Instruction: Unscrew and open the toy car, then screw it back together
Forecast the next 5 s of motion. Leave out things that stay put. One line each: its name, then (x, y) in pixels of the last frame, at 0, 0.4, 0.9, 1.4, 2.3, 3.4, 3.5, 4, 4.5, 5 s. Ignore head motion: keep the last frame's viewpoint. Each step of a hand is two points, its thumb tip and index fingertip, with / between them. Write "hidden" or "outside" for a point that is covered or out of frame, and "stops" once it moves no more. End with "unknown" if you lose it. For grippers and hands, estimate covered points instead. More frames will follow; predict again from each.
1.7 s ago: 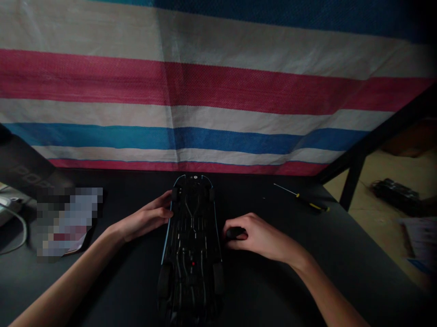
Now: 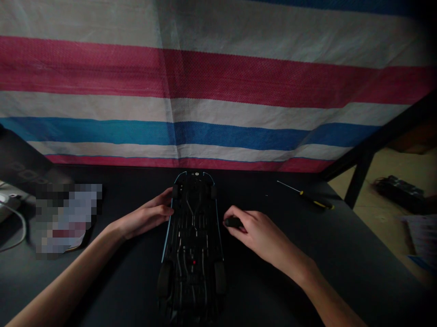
black-handled screwdriver: (231, 223) (230, 222) (229, 223) (226, 220) (228, 219) (241, 216) (240, 215) (230, 206) (234, 209) (234, 208)
right hand: (228, 230)/(222, 224) (218, 226)/(218, 227) (216, 226)/(218, 229) (214, 223)/(219, 226) (216, 220)/(219, 221) (238, 217)/(237, 212) (235, 216)/(235, 213) (221, 207)/(212, 201) (226, 207)/(223, 206) (228, 208)/(217, 203)

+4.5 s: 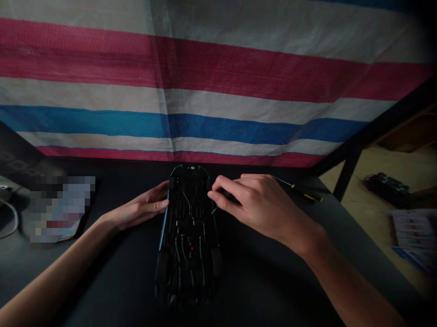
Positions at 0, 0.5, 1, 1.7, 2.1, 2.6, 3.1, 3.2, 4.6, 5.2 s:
black-handled screwdriver: (224, 197) (224, 196) (220, 194) (229, 196) (230, 196) (231, 197) (232, 198) (231, 194) (230, 198) (298, 166)
left hand: (168, 202)/(181, 182) (167, 202)/(180, 181) (170, 202)/(181, 181) (176, 205)/(185, 182) (176, 204)/(185, 182) (176, 205)/(185, 181) (177, 204)/(184, 180) (177, 204)/(183, 179) (175, 205)/(182, 180) (173, 204)/(180, 181)
right hand: (216, 196)/(214, 196) (218, 196)/(208, 192) (212, 199)/(207, 194) (223, 198)/(219, 195) (223, 198)/(222, 196) (225, 199)/(218, 194) (227, 200)/(218, 198) (224, 193)/(222, 194) (223, 201)/(218, 199) (285, 166)/(282, 173)

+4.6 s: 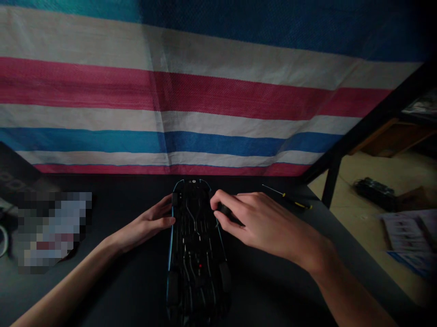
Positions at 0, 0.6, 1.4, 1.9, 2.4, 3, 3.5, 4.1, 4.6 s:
black-handled screwdriver: (223, 210) (284, 178) (260, 197) (260, 199) (257, 197) (176, 230) (171, 214) stops
right hand: (217, 213)/(213, 211) (273, 177)/(271, 184) (251, 198)/(253, 198) (253, 200)/(253, 200) (250, 198)/(251, 199) (171, 239)/(173, 234) (165, 220)/(163, 224) (164, 219)/(164, 221) (164, 222)/(162, 226)

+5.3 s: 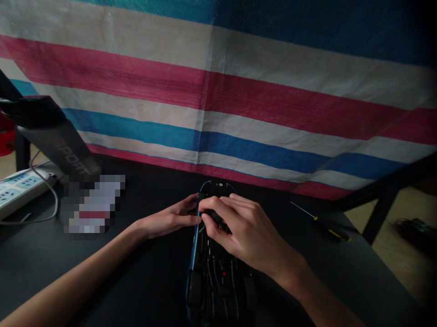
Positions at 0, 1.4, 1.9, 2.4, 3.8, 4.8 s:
black-handled screwdriver: (210, 217) (209, 223) (213, 218) (209, 222) (245, 200) (254, 232)
left hand: (200, 221)/(210, 200) (200, 222)/(210, 196) (201, 222)/(211, 201) (200, 221)/(208, 198) (202, 218)/(209, 196) (193, 193)/(200, 178)
right hand: (207, 219)/(201, 215) (200, 225)/(191, 214) (207, 220)/(194, 202) (199, 225)/(191, 213) (247, 189)/(240, 187) (248, 202)/(245, 202)

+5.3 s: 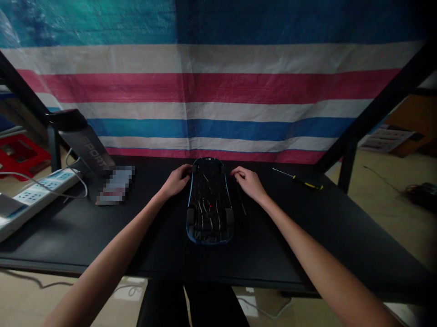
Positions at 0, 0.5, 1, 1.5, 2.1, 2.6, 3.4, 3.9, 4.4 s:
black-handled screwdriver: (239, 193) (239, 193) (239, 193) (239, 193) (241, 191) (237, 184) (239, 174) (240, 171) (243, 169)
left hand: (190, 177)/(198, 169) (193, 177)/(199, 171) (195, 176)/(200, 166) (191, 173)/(196, 159) (190, 168)/(194, 160) (190, 169)/(195, 162) stops
right hand: (231, 176)/(231, 174) (230, 176)/(230, 172) (230, 176)/(231, 173) (232, 174)/(230, 175) (233, 183)/(232, 182) (233, 174)/(231, 176) (240, 164)/(239, 166) (241, 160)/(239, 164) (247, 157)/(244, 163)

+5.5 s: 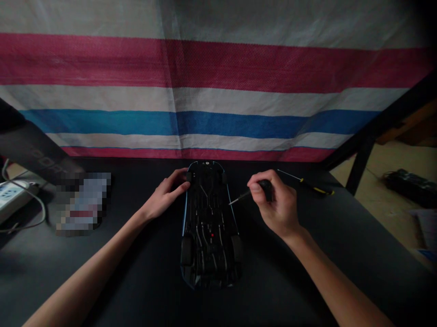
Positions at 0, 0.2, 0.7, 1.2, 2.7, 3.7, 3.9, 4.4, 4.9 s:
black-handled screwdriver: (250, 193) (251, 195) (251, 200) (251, 200) (251, 195) (244, 189) (236, 186) (232, 183) (236, 182)
right hand: (250, 186)/(251, 189) (251, 189)/(251, 192) (253, 195)/(251, 197) (253, 198)/(251, 198) (252, 187)/(251, 191) (240, 186)/(236, 180) (232, 185)/(224, 184) (230, 185)/(221, 179) (234, 185)/(230, 183)

